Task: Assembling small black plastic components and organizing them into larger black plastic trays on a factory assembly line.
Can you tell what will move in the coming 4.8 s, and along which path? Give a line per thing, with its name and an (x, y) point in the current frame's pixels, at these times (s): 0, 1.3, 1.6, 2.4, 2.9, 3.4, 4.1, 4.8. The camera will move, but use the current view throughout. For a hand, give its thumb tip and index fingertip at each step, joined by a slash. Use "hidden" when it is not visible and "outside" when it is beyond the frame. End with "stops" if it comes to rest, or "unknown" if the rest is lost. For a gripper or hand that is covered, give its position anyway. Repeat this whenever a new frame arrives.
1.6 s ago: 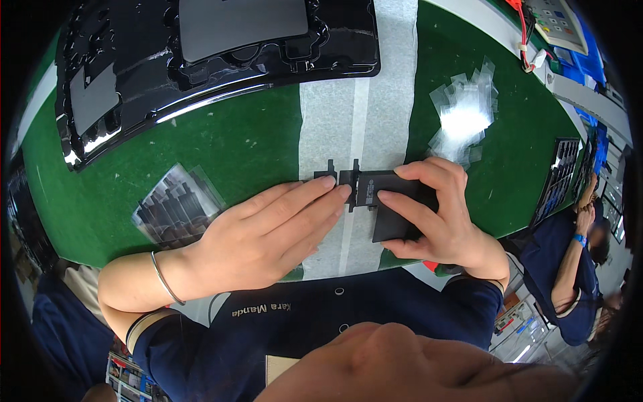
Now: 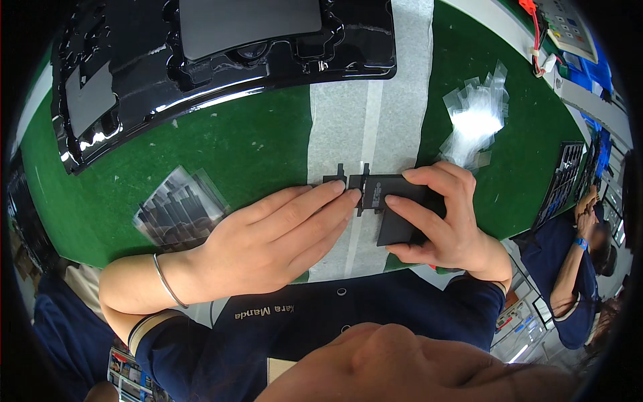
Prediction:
black L-shaped battery: (400, 203) (417, 226) (324, 279) (330, 290) (338, 305) (356, 307) (352, 283) (338, 292)
black adhesive tabs on clear film: (336, 183) (372, 182) (321, 222) (358, 265) (408, 202) stops
left hand: (311, 243)/(334, 213) (300, 279)/(305, 274) (292, 299)/(228, 250) (315, 290)/(283, 266) (330, 310)/(308, 287) (349, 310)/(348, 315) (353, 296)/(338, 300) (334, 290)/(323, 278)
right hand: (400, 245)/(396, 199) (403, 225)/(420, 200) (336, 278)/(350, 259) (385, 286)/(383, 283) (362, 303)/(370, 294) (358, 296)/(367, 301) (359, 283)/(377, 280) (365, 284)/(376, 284)

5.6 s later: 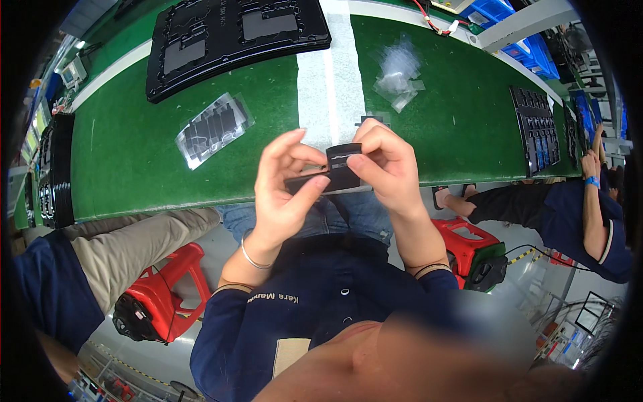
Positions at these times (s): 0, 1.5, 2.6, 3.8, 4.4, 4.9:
black L-shaped battery: (334, 175) (318, 184) (314, 178) (283, 26) (272, 23) (261, 21)
left hand: (323, 179)/(297, 125) (305, 188)/(313, 172) (313, 182)/(319, 167) (309, 36)/(316, 15) (324, 19)/outside (366, 247)/(366, 241)
right hand: (347, 160)/(360, 161) (348, 156)/(357, 172) (333, 160)/(341, 161) (453, 318)/(443, 324) (440, 273)/(456, 262) (426, 181)/(359, 92)

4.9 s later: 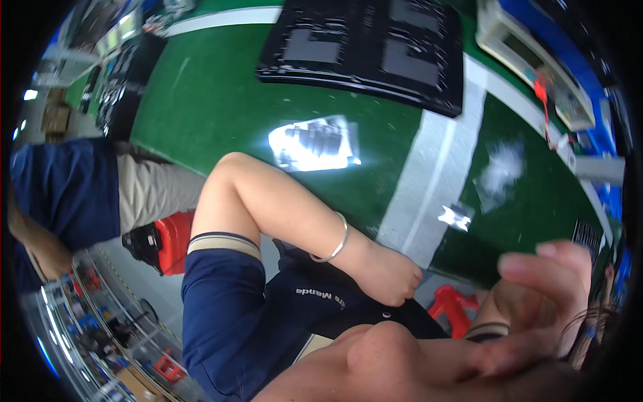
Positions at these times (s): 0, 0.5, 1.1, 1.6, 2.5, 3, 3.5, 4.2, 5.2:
black L-shaped battery: (410, 63) (410, 63) (410, 63) (410, 63) (410, 63) (410, 63) (402, 35) (256, 48) (217, 45)
black plastic battery tray: (364, 40) (364, 40) (364, 40) (364, 40) (364, 40) (366, 27) (337, 14) (214, 76) (188, 75)
left hand: (395, 302)/(397, 296) (381, 300)/(381, 295) (383, 296)/(382, 291) (390, 294)/(391, 289) (392, 275)/(392, 268) (396, 278)/(397, 271) (399, 274)/(401, 267) (421, 285)/(425, 282) (406, 290)/(406, 283)
right hand: (478, 320)/(486, 256) (448, 131)/(486, 141) (441, 218)/(502, 217) unknown

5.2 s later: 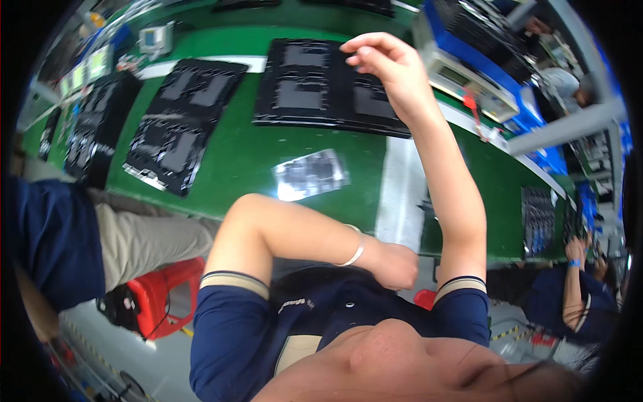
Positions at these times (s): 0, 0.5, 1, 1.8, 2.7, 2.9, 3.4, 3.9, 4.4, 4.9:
black plastic battery tray: hidden (481, 11) (481, 11) (481, 3) (349, 125) (332, 96) (319, 64) (318, 71) (337, 77) (337, 79)
black L-shaped battery: hidden hidden hidden hidden (383, 174) (382, 133) (362, 90) (356, 93) (372, 100) (374, 102)
left hand: (399, 286)/(397, 282) (393, 282)/(393, 277) (387, 278)/(387, 274) (390, 282)/(391, 276) (256, 131)/(266, 115) (245, 112)/(254, 100) (258, 73)/(256, 68) (261, 87)/(260, 67) (280, 87)/(281, 75) (285, 93)/(288, 86)
right hand: (360, 49)/(349, 42) (535, 59)/(540, 59) (514, 51)/(516, 59) (532, 37)/(531, 38) (446, 89)/(424, 84) (466, 112)/(447, 105) (430, 237)/(444, 213) (395, 253)/(412, 216) (419, 212)/(426, 191) (412, 208)/(419, 190)

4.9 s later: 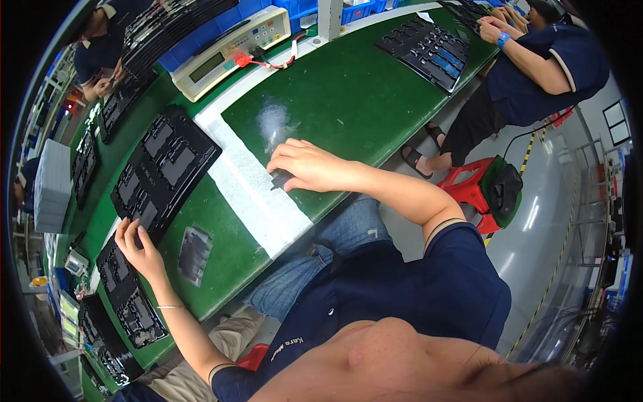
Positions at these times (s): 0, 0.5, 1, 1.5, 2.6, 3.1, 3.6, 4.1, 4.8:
black adhesive tabs on clear film: (280, 179) (284, 190) (292, 166) (393, 22) hidden hidden hidden hidden hidden
left hand: (138, 227)/(136, 221) (251, 342)/(261, 356) (245, 321)/(258, 323) (329, 249)/(333, 244) (339, 236)/(346, 223) (323, 239)/(328, 231) (206, 259)/(185, 240) (200, 266)/(178, 254) (178, 243)/(174, 242)
right hand: (287, 188)/(273, 171) (290, 197)/(278, 186) (289, 174)/(283, 170) (392, 20)/(396, 16) (396, 8)/(396, 5) (374, 213)/(339, 218) (230, 154)/(225, 156) (245, 168)/(239, 169) (243, 171)/(238, 170)

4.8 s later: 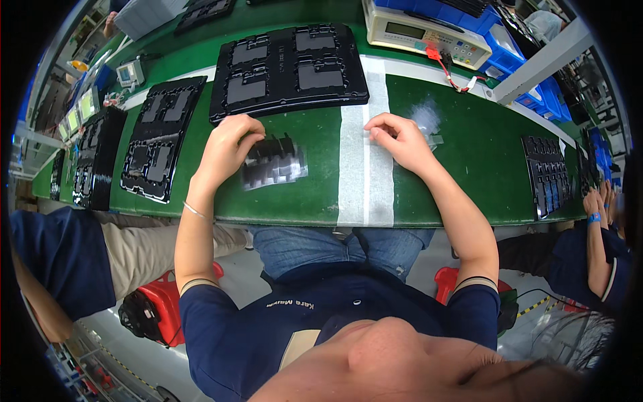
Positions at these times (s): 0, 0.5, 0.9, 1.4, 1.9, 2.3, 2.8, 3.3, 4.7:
black adhesive tabs on clear film: (269, 150) (337, 152) (343, 167) (336, 156) (348, 157) (345, 159) (342, 157) (342, 157) hidden
black L-shaped battery: (320, 77) (320, 77) (320, 77) (320, 77) (320, 77) (320, 77) (322, 78) (292, 75) (339, 161)
left hand: (261, 137)/(259, 134) (334, 151)/(341, 130) (326, 155)/(331, 143) (318, 160)/(322, 140) (330, 213)/(351, 165) (326, 218)/(346, 164) (330, 90)/(336, 65) (295, 84)/(292, 63) (333, 154)/(329, 173)
right hand: (371, 134)/(366, 129) (361, 171)/(356, 162) (379, 186)/(374, 184) (402, 134)/(406, 126) (397, 120)/(403, 110) (390, 126)/(398, 114) (410, 103)/(418, 102) (400, 110)/(406, 108) (350, 150)/(351, 154)

